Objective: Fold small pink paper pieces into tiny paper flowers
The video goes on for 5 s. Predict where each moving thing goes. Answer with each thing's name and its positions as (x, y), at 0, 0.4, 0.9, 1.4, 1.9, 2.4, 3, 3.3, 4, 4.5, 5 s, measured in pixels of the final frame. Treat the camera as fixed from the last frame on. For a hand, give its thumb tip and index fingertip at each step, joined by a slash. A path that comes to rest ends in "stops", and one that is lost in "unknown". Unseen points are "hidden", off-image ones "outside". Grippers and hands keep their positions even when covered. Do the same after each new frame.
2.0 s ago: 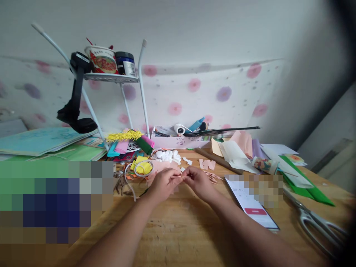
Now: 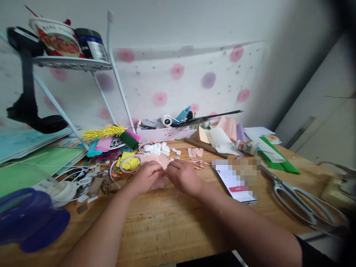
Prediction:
left hand: (163, 172)/(162, 177) (165, 172)/(164, 173) (161, 171)/(162, 175) (164, 175)/(163, 175) (165, 173)/(167, 174) (162, 171)/(164, 173) (164, 170)/(167, 169) (161, 171)/(161, 173) (168, 171)/(168, 173) (168, 172)/(168, 175) (164, 166)/(163, 165)
right hand: (168, 173)/(168, 175) (169, 171)/(169, 172) (168, 173)/(167, 175) (169, 175)/(168, 177) (169, 172)/(168, 175) (168, 171)/(170, 173) (171, 170)/(170, 172) (166, 173)/(168, 173) (169, 167)/(171, 171) (169, 166)/(173, 173) (166, 171)/(165, 168)

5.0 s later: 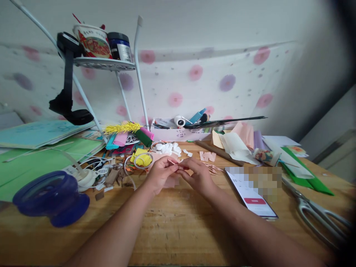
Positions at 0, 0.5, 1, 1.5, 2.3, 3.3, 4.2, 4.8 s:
left hand: (179, 166)/(177, 165) (179, 167)/(180, 170) (179, 170)/(179, 170) (180, 171)/(178, 177) (180, 171)/(179, 172) stops

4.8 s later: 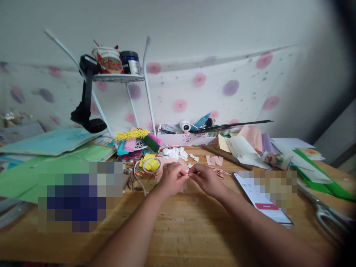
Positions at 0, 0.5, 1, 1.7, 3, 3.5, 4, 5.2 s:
thin twisted pink paper strip: (188, 173) (187, 173) (188, 172) (187, 172) (210, 181) stops
left hand: (187, 176)/(185, 177) (187, 175)/(185, 178) (190, 175)/(189, 178) (188, 171)/(191, 178) (176, 166)/(177, 169) (176, 167)/(176, 166) (178, 177)/(177, 172) (172, 169)/(172, 169)
right hand: (190, 174)/(190, 177) (191, 173)/(193, 179) (190, 171)/(194, 179) (190, 172)/(190, 174) (212, 167)/(216, 173) unknown

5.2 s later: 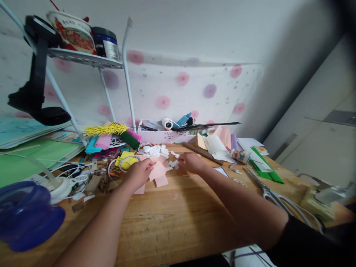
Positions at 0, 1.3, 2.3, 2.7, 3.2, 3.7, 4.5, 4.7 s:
small pink paper piece: hidden (185, 157) (166, 167) (169, 171) (171, 169) (168, 168) (171, 173) (170, 173)
left hand: (153, 168)/(153, 168) (155, 170)/(162, 171) (168, 169)/(169, 175) (169, 172)/(170, 180) (171, 170)/(173, 172) (169, 169)/(171, 171) (172, 172)/(175, 173) (172, 173)/(174, 175)
right hand: (180, 164)/(181, 162) (186, 158)/(185, 158) (171, 171)/(167, 169) (172, 172)/(168, 170) (174, 171)/(174, 173) (172, 172)/(166, 165) (173, 173)/(173, 175) (173, 175)/(172, 175)

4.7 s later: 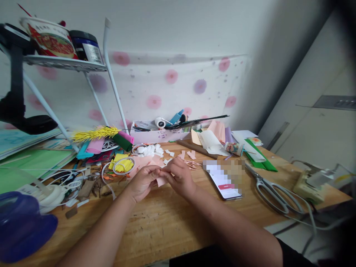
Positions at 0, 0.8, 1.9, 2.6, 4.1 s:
small pink paper piece: (160, 171) (164, 174) (153, 167) stops
left hand: (161, 172)/(165, 174) (165, 175)/(167, 177) (158, 166)/(158, 170) (159, 168)/(156, 173) (159, 170)/(157, 175)
right hand: (162, 173)/(162, 173) (163, 176)/(166, 180) (239, 196)/(237, 192) (230, 165)/(228, 166) unknown

